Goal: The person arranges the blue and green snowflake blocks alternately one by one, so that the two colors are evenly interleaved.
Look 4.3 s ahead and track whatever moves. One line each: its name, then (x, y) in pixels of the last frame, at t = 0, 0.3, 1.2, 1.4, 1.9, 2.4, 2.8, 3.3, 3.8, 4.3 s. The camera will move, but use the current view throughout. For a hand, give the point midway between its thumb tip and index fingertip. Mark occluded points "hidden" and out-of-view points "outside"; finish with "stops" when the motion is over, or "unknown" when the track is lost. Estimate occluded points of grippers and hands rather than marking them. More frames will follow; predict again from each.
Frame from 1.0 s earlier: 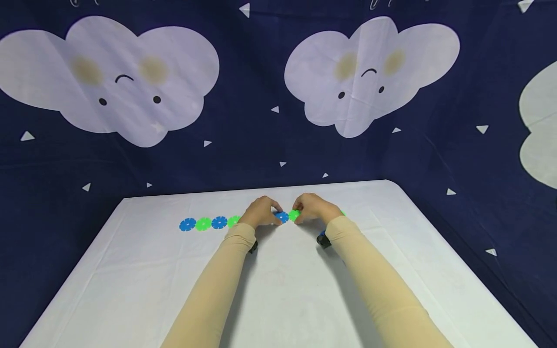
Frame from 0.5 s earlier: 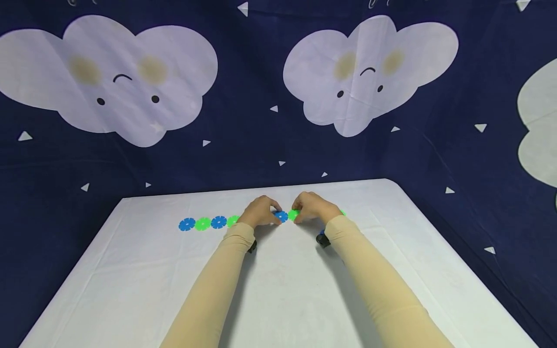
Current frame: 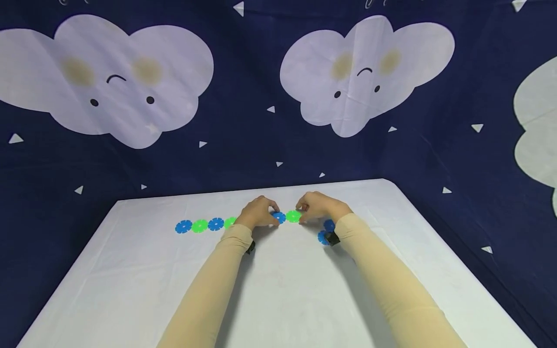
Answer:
blue snowflake block: (324, 237) (324, 237) (326, 237) (326, 237) (325, 237) (326, 246) (326, 238) (319, 221) (315, 216) (313, 217)
left hand: (280, 219) (280, 218) (295, 216) stops
right hand: (299, 216) (314, 216) (325, 239) (325, 239) (325, 241) (326, 249) (325, 241) (319, 224) (315, 218) (313, 220)

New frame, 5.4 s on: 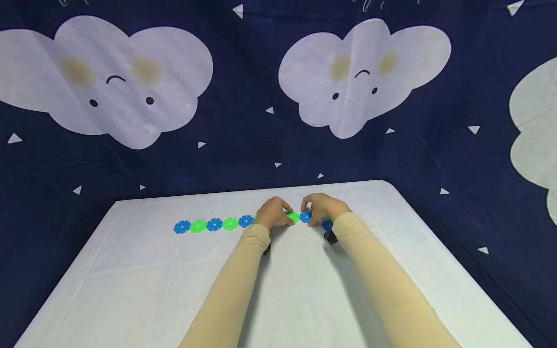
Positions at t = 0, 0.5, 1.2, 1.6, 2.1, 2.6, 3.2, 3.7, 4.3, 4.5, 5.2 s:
left hand: (294, 218) (293, 218) (293, 219) (293, 219) (294, 219) (294, 218) (297, 214) (307, 214) stops
right hand: (307, 219) (307, 219) (306, 218) (307, 218) (307, 218) (307, 218) (317, 206) (332, 214) (332, 219) stops

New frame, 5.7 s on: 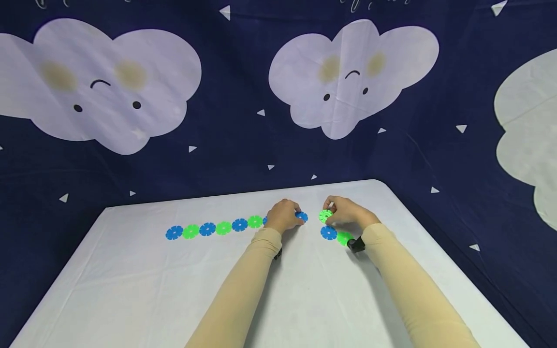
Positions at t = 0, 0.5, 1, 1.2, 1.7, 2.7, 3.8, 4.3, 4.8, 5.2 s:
green snowflake block: (326, 216) (326, 216) (326, 217) (325, 213) (320, 213) (315, 215) stops
left hand: (302, 218) (302, 218) (302, 218) (302, 218) (303, 218) (303, 218) (303, 217) (309, 216) (312, 215) (314, 215)
right hand: (327, 218) (325, 218) (326, 218) (324, 215) (319, 216) (315, 216) (316, 214) (327, 227) (326, 232) (327, 235)

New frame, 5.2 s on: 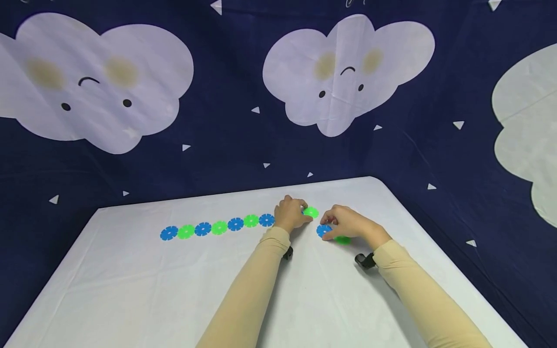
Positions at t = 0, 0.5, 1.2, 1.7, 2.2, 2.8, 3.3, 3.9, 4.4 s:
blue snowflake block: (325, 231) (324, 229) (325, 229) (328, 223) (330, 214) (326, 210) stops
right hand: (323, 234) (323, 232) (325, 232) (328, 226) (330, 217) (326, 213) stops

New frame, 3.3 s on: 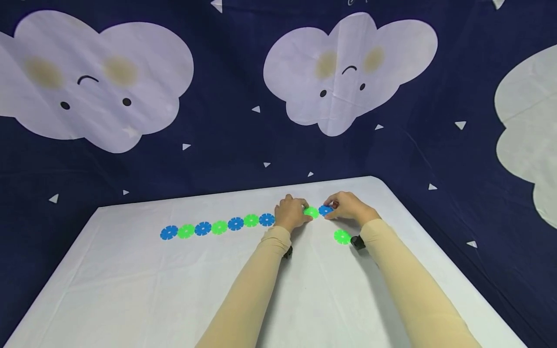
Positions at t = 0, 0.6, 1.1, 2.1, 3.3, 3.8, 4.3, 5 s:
green snowflake block: (342, 237) (342, 237) (342, 237) (342, 237) (343, 233) (346, 234) (346, 229) (345, 208)
left hand: (311, 213) (311, 214) (311, 213) (322, 211) (326, 210) stops
right hand: (326, 212) (326, 213) (326, 212) (340, 226) (340, 237) (347, 238) (346, 233) (345, 210)

